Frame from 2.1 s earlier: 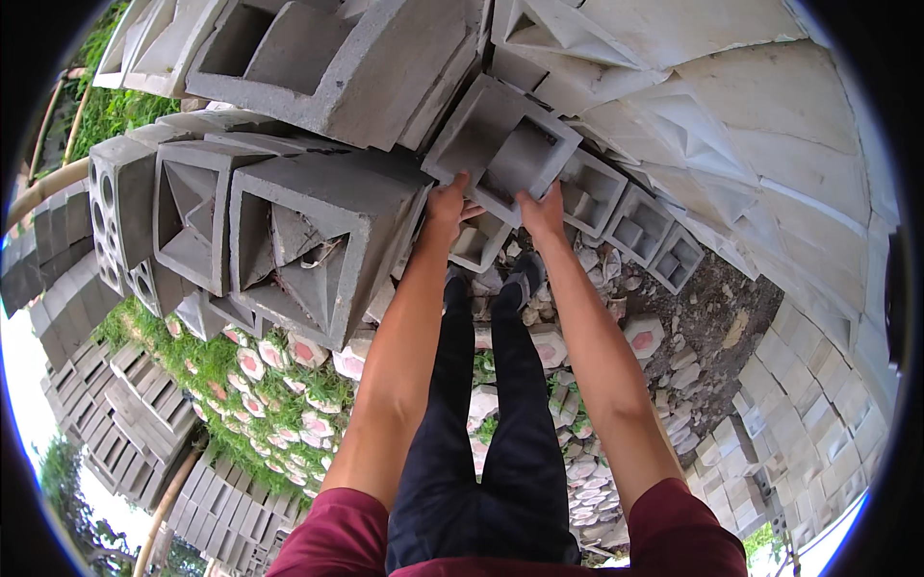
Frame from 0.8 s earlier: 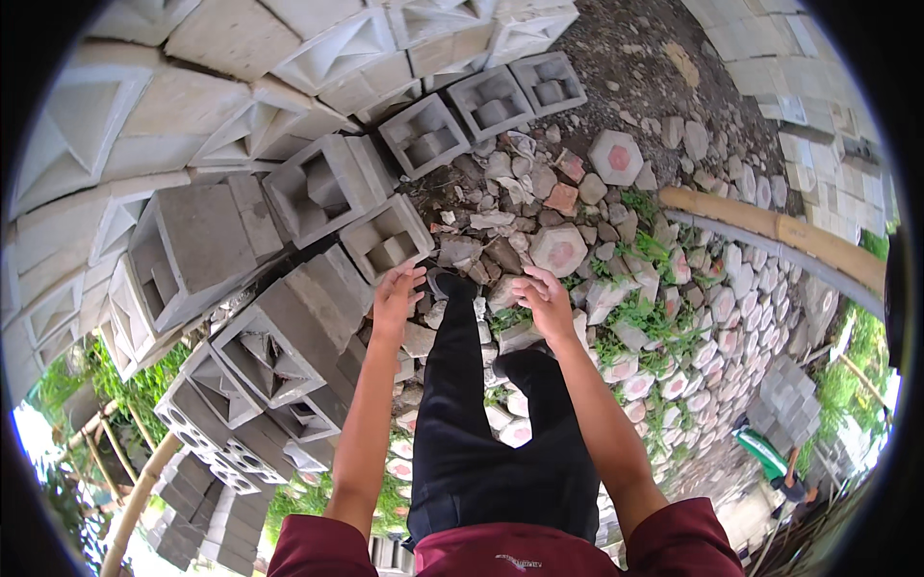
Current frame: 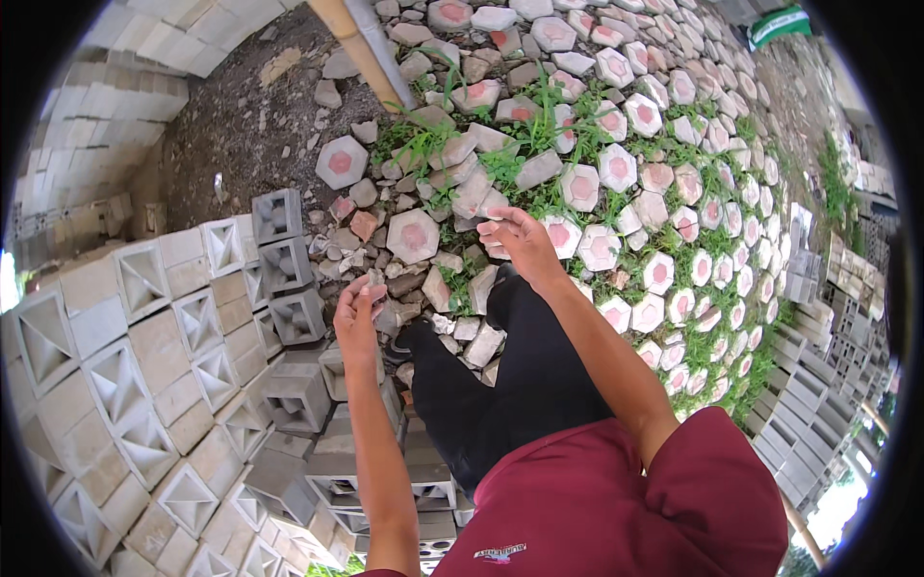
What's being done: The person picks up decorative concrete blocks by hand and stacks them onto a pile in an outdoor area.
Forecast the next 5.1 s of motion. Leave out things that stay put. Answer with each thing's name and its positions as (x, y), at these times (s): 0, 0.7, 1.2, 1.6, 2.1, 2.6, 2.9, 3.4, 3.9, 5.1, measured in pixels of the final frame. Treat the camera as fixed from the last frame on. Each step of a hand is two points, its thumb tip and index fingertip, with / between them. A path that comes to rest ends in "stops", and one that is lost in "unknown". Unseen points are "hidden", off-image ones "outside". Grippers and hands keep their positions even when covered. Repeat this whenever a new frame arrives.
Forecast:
left hand: (366, 289)/(369, 281) (594, 177)/(584, 164) (671, 98)/(662, 95) (747, 39)/(739, 36) (751, 5)/(743, 2) outside unknown
right hand: (494, 226)/(490, 214) (706, 205)/(700, 187) (764, 172)/(764, 163) (784, 107)/(782, 103) (798, 49)/(793, 46) (792, 29)/(788, 26) unknown

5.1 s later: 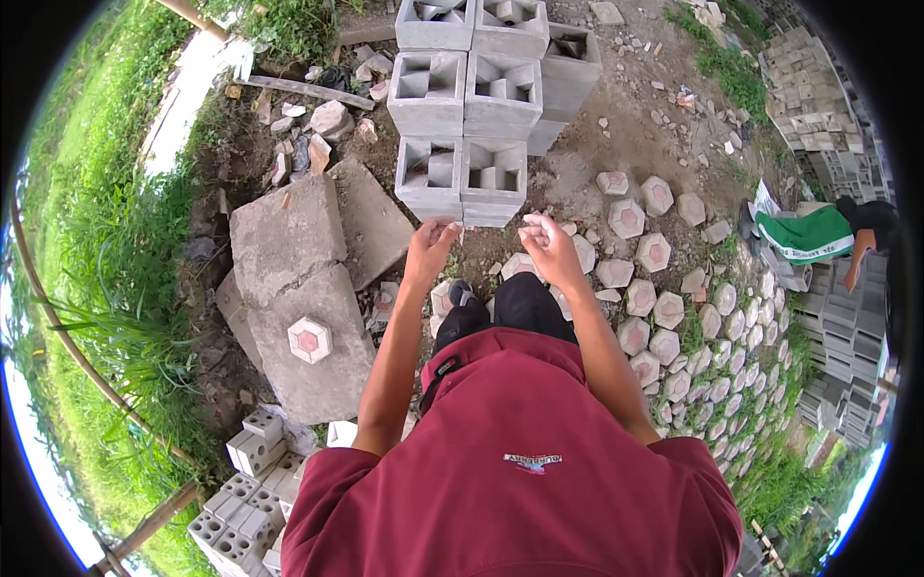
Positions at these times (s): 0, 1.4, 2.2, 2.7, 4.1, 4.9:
gray concrete block with ridged insert: (494, 170) (496, 177) (548, 191) (615, 171) (594, 358) (571, 491)
left hand: (453, 225)/(454, 220) (484, 198)/(485, 202) (494, 185)/(483, 189) (577, 175)/(566, 155) (625, 303)/(613, 316) (614, 450)/(598, 448)
right hand: (524, 235)/(528, 220) (518, 195)/(529, 184) (578, 218)/(581, 201) (669, 192)/(651, 191) (579, 396)/(576, 407) (545, 519)/(537, 513)

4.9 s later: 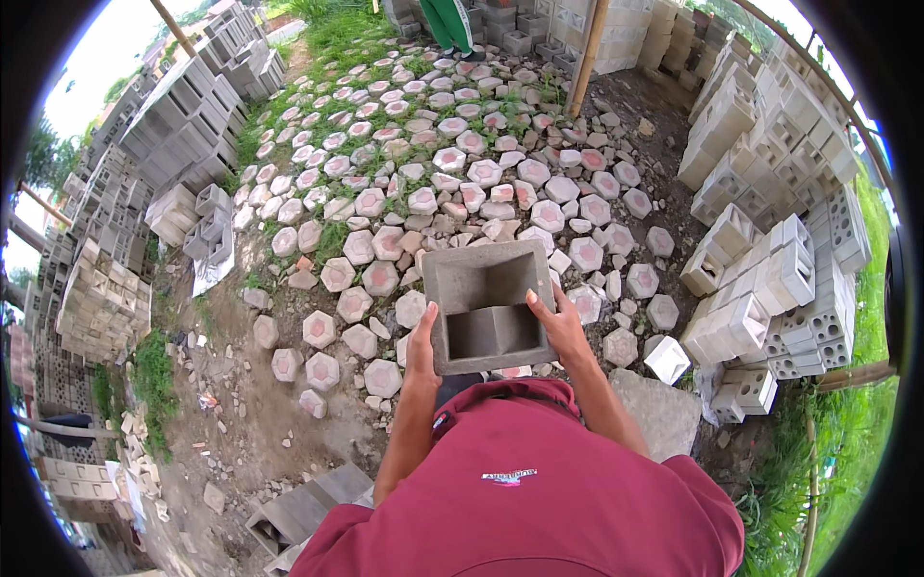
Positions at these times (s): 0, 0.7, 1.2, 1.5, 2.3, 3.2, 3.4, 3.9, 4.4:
gray concrete block with ridged insert: (489, 306) (444, 220) (463, 178) (506, 137) (523, 75) (475, 28) (475, 15) (469, 5) (466, 2)
left hand: (430, 307)/(447, 305) (408, 220)/(413, 222) (429, 176)/(433, 181) (477, 134)/(478, 140) (500, 76)/(499, 82) (456, 27)/(456, 33) (455, 16)/(457, 21) (453, 4)/(455, 10) outside/(453, 4)
right hand: (530, 295)/(539, 278) (471, 228)/(489, 211) (494, 188)/(507, 173) (536, 144)/(543, 134) (549, 77)/(547, 72) (494, 26)/(497, 25) (493, 13)/(495, 12) (483, 3)/(489, 4) (478, 1)/(486, 3)

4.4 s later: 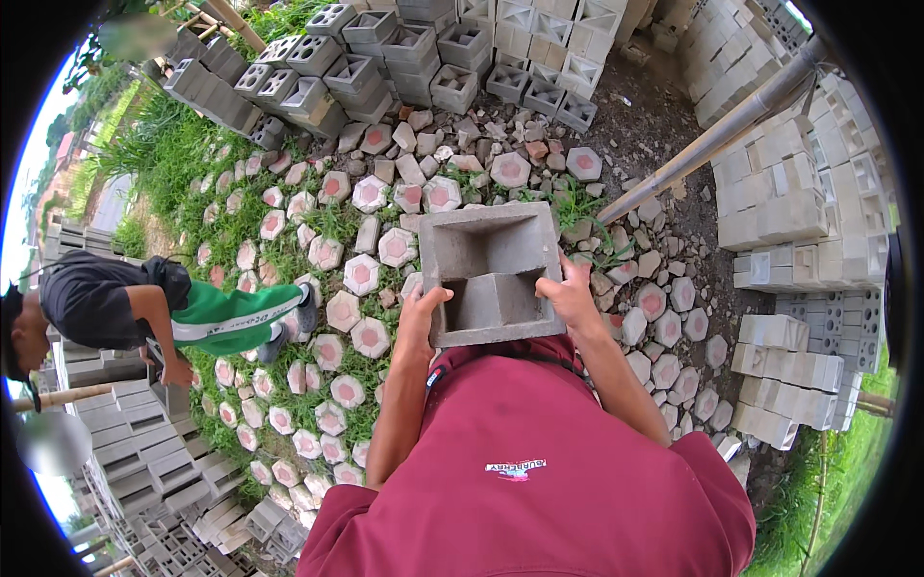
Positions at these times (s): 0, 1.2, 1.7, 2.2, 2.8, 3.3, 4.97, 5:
gray concrete block with ridged insert: (491, 274) (460, 125) (446, 61) (465, 32) (468, 27) (463, 26) stops
left hand: (446, 291)/(446, 282) (434, 151)/(436, 156) (423, 82)/(423, 89) (449, 49)/(448, 63) (456, 41)/(455, 47) (453, 38)/(450, 44) (427, 47)/(427, 54) (425, 49)/(425, 57)
right hand: (540, 281)/(540, 243) (487, 151)/(498, 147) (469, 85)/(484, 84) (485, 53)/(496, 54) (482, 46)/(492, 47) (476, 42)/(486, 42) (458, 44)/(460, 47) (456, 43)/(458, 44)

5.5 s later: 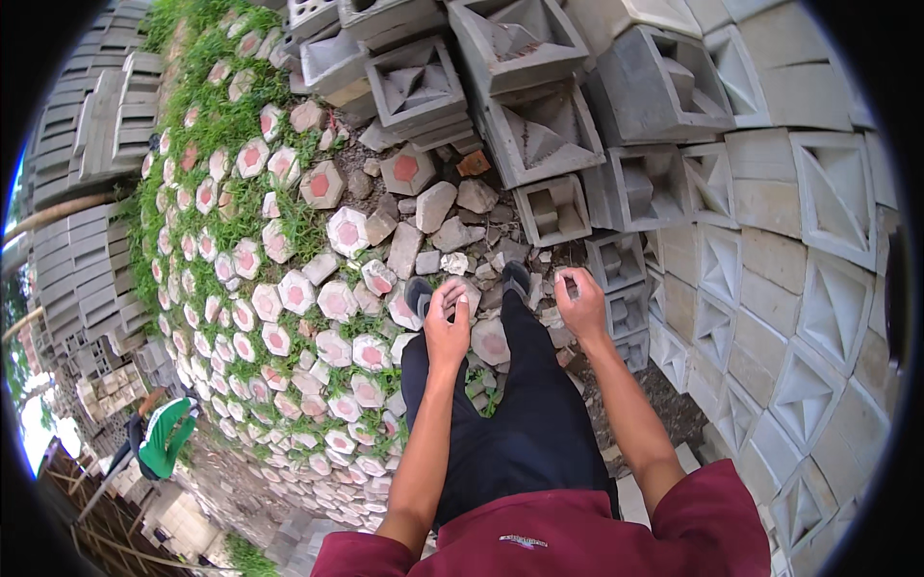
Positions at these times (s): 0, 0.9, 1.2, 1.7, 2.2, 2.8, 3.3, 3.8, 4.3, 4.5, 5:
left hand: (463, 297)/(455, 282) (323, 456)/(324, 450) (298, 491)/(300, 485) (259, 504)/(263, 501) (262, 520)/(266, 518) (274, 556)/(276, 554) (268, 550)/(271, 549) (257, 556)/(260, 555) (269, 569)/(272, 569) (273, 576)/(275, 576) (293, 576)/(296, 575)
right hand: (561, 279)/(563, 275) (299, 409)/(295, 401) (254, 464)/(252, 459) (209, 473)/(210, 471) (221, 507)/(222, 504) (224, 529)/(224, 527) (239, 546)/(240, 544) (236, 549)/(238, 547) (252, 562)/(253, 560) (256, 566)/(258, 565) (276, 572)/(278, 571)

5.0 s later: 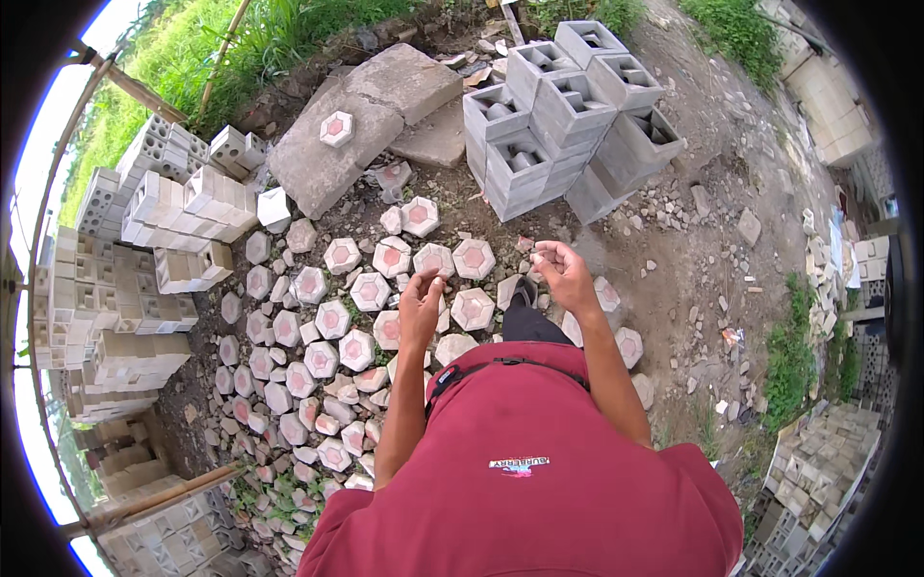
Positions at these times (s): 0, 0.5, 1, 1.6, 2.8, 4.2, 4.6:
gray concrete block with twig inside: (495, 113) (495, 113) (495, 113) (495, 113) (494, 133) (422, 221) (382, 294)
left hand: (437, 281)/(437, 271) (446, 171)/(446, 168) (425, 98)/(426, 97) (431, 70)/(435, 71) (478, 119)/(485, 115) (452, 200)/(457, 218) (426, 288)/(424, 304)
right hand: (537, 258)/(537, 249) (520, 150)/(518, 147) (503, 113)/(503, 113) (498, 97)/(502, 97) (488, 143)/(512, 154) (382, 200)/(384, 244) (343, 263)/(341, 308)

